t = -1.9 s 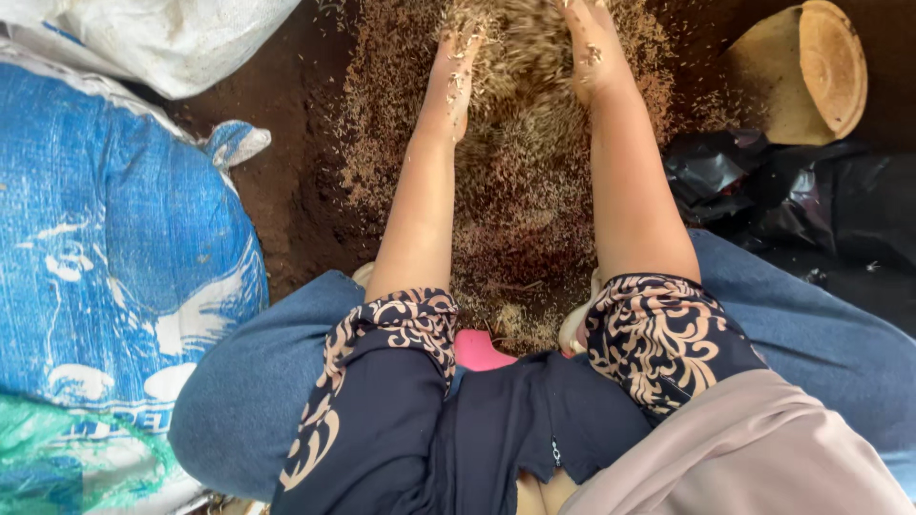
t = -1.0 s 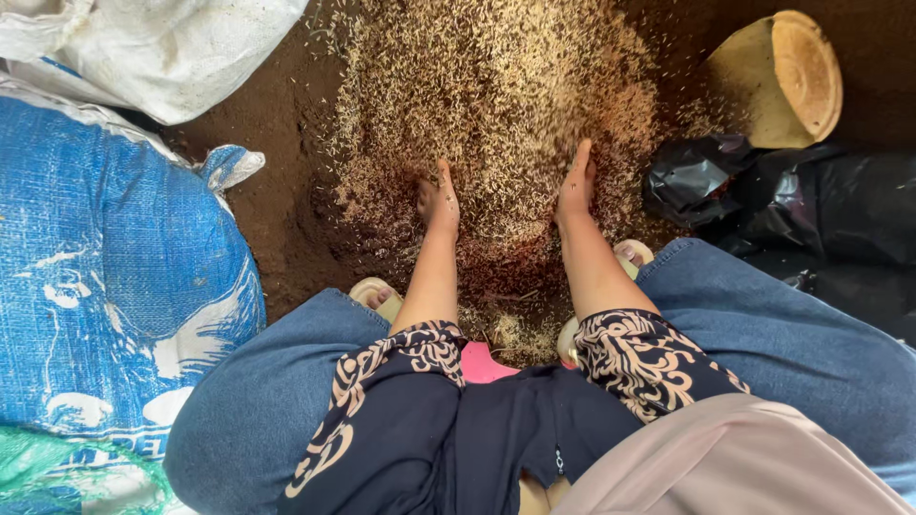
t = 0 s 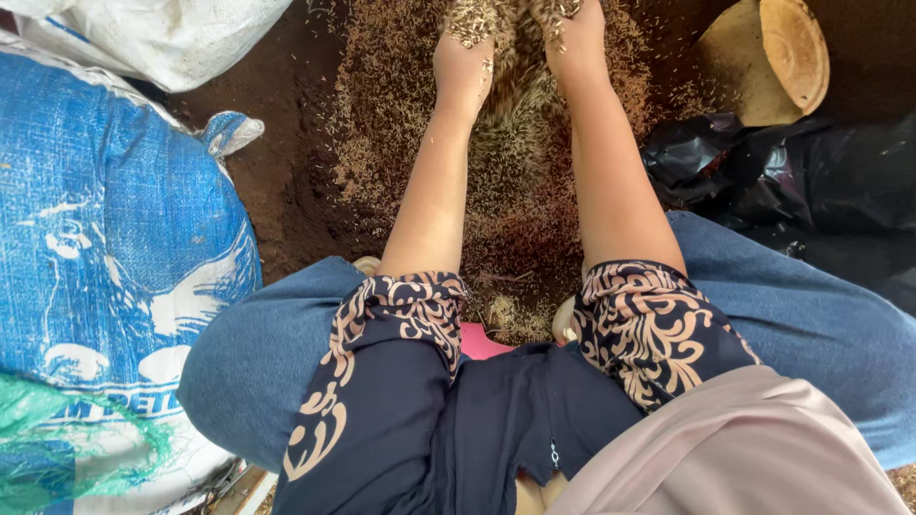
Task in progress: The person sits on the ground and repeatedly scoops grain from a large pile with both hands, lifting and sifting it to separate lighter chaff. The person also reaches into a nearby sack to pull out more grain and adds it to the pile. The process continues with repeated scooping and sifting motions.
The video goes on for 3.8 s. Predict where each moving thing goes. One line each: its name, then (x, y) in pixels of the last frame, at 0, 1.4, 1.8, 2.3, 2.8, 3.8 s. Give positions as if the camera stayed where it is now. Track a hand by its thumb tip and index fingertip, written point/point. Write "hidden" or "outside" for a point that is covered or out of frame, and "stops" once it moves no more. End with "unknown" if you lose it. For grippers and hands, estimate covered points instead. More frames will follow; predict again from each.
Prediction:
pile of grain husks: (508, 93) (514, 130) (516, 108) (505, 153) (497, 136) (490, 99)
left hand: (489, 43)/(485, 41) (477, 176)/(449, 202) (489, 106)/(476, 120) (469, 124)/(432, 115) (492, 216)/(475, 224) (391, 31)/(368, 22)
right hand: (540, 4)/outside (570, 168)/(568, 173) (570, 99)/(561, 109) (555, 99)/(576, 83) (518, 205)/(553, 210) (527, 76)/(522, 72)

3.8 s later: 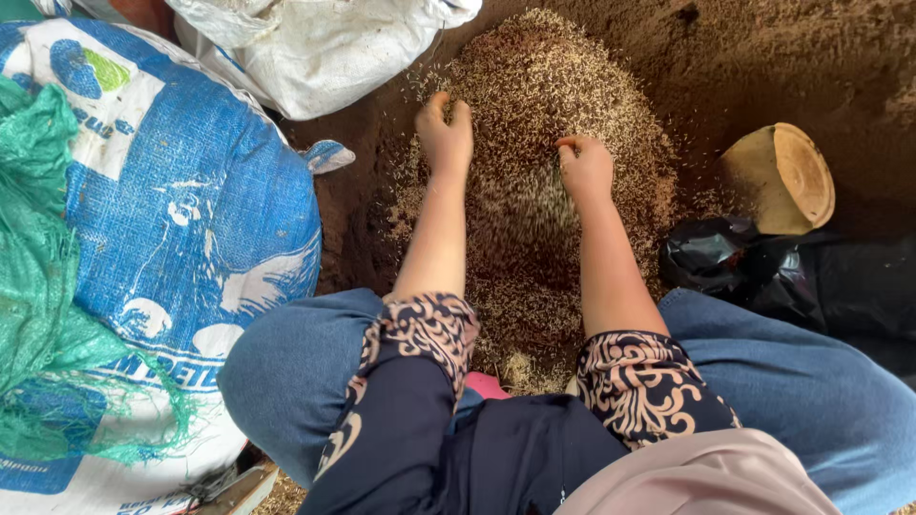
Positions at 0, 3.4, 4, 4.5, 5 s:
white and blue woven sack: (322, 46) (336, 84) (324, 72) (344, 95) (344, 98)
pile of grain husks: (532, 164) (544, 142) stops
left hand: (464, 103)/(446, 95) (394, 48)/(392, 36) (402, 39)/(398, 39) (405, 65)/(395, 60) (398, 72)/(386, 70)

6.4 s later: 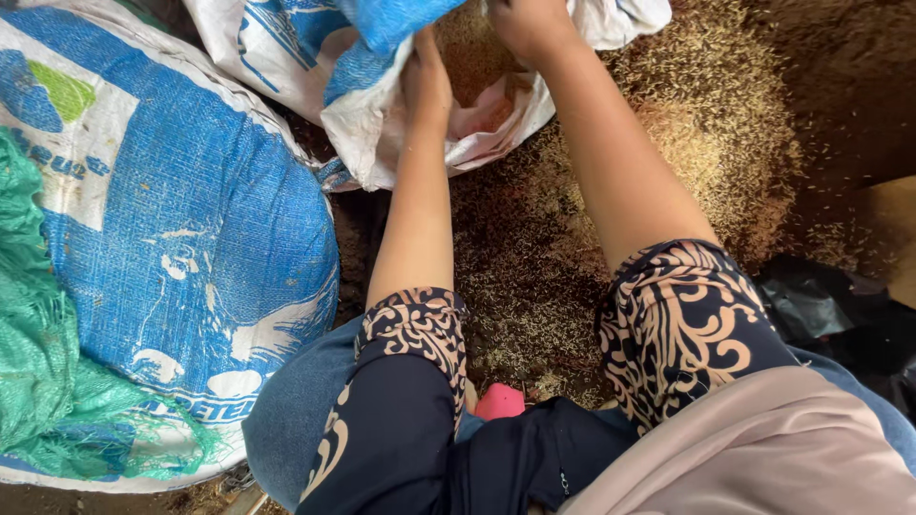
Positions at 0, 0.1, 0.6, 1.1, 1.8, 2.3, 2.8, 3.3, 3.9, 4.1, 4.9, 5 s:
white and blue woven sack: (394, 64) (393, 67) (409, 61) (418, 65) (451, 69) (451, 69) (451, 69) (451, 69) (451, 69) (451, 69) (459, 85) (454, 84)
left hand: (418, 24)/(418, 15) (451, 32)/(422, 21) (459, 54)/(441, 47) (495, 69)/(506, 58) (516, 102)/(508, 84) (473, 65)/(463, 53) (480, 57)/(469, 45) (470, 97)/(461, 90) (608, 147)/(603, 132) (521, 154)/(522, 173) (510, 166)/(516, 155) (508, 167)/(514, 158)
right hand: outside (484, 22)/outside (465, 32)/(475, 33) (509, 64)/(509, 58) (545, 100)/(534, 94) (524, 36)/(526, 24) (492, 55)/(492, 42) (485, 90)/(486, 77) (671, 101)/(669, 104) (633, 120)/(624, 107) (522, 152)/(521, 144) (545, 157)/(542, 150)

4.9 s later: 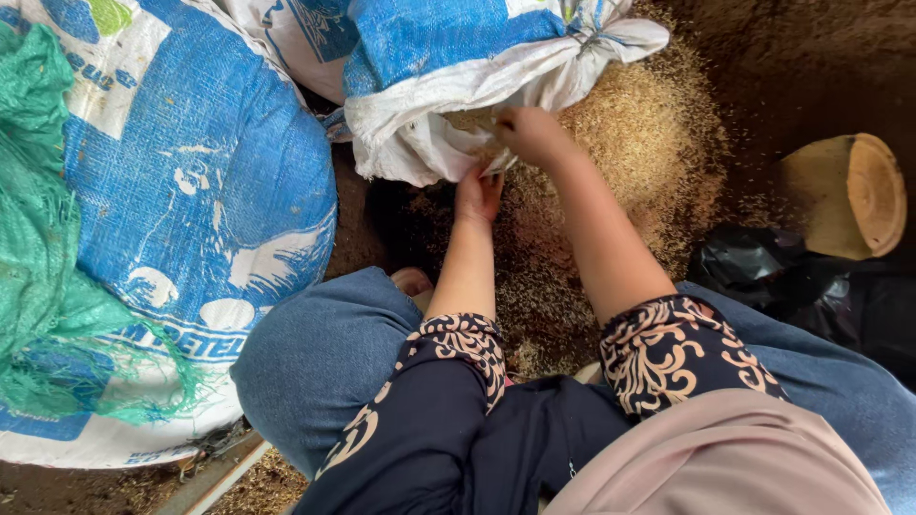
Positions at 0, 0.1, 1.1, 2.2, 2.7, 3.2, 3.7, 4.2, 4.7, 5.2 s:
white and blue woven sack: (437, 69) (432, 66) outside hidden hidden (324, 52) stops
pile of grain husks: (608, 157) (608, 157) (608, 157) (608, 157) (608, 157) (608, 157) (581, 157) (591, 153) (583, 179) (576, 178)
left hand: (480, 158)/(486, 149) (479, 158)/(484, 152) (508, 150)/(497, 80) unknown
right hand: (494, 132)/(493, 127) (516, 135)/(512, 132) (539, 4)/outside unknown

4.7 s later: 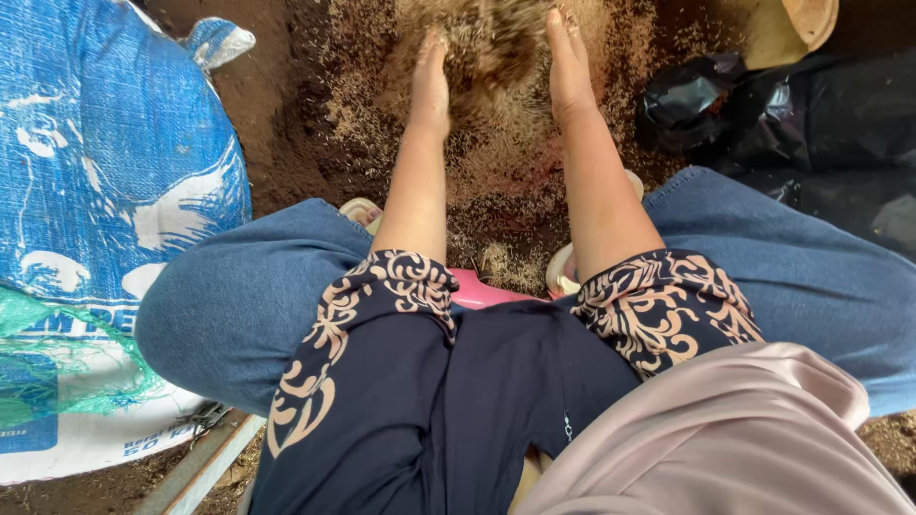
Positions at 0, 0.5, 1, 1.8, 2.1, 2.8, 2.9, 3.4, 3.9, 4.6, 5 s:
pile of grain husks: (494, 72) (493, 74) (502, 64) (496, 81) (497, 93) (487, 58) (490, 55) (488, 55) (493, 37) (526, 56) (513, 42)
left hand: (439, 45)/(427, 40) (446, 134)/(413, 155) (490, 76)/(477, 83) (468, 165)/(445, 177) (494, 172)/(495, 184) (425, 67)/(395, 58) (428, 114)/(375, 115) (446, 141)/(413, 131) (460, 26)/(463, 39) (506, 22)/(519, 14) (478, 48)/(453, 35)
right hand: (560, 27)/(576, 23) (543, 129)/(563, 145) (531, 64)/(550, 85) (535, 148)/(564, 157) (514, 151)/(542, 171) (559, 6)/outside (559, 35)/(594, 18) (525, 104)/(568, 105) (510, 13)/outside (567, 13)/(554, 3) (555, 122)/(588, 107)

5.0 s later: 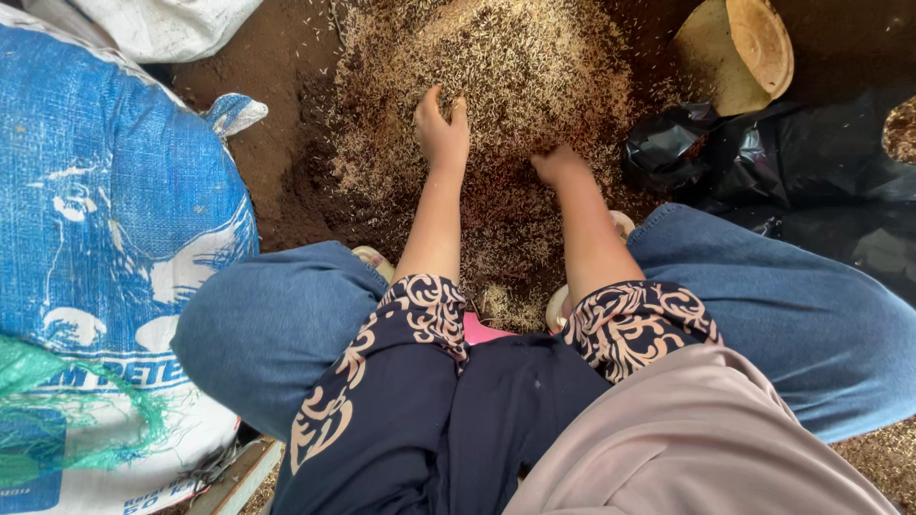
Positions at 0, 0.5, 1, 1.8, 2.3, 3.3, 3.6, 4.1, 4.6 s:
pile of grain husks: (491, 93) (490, 86) (483, 83) (479, 88) (481, 83) (471, 72) (473, 80) (476, 94) (481, 95)
left hand: (460, 98)/(438, 90) (445, 111)/(402, 104) (474, 66)/(454, 36) (425, 85)/(408, 72) (416, 97)/(394, 90) (454, 52)/(422, 25) (463, 105)/(459, 78) (381, 134)/(355, 139) (409, 130)/(403, 146)
right hand: (535, 159)/(564, 146) (531, 156)/(536, 155) (504, 131)/(498, 128) (501, 83)/(494, 85) (479, 173)/(480, 172) (458, 25)/outside (482, 90)/(482, 61) (567, 76)/(579, 69) (570, 67)/(571, 87)

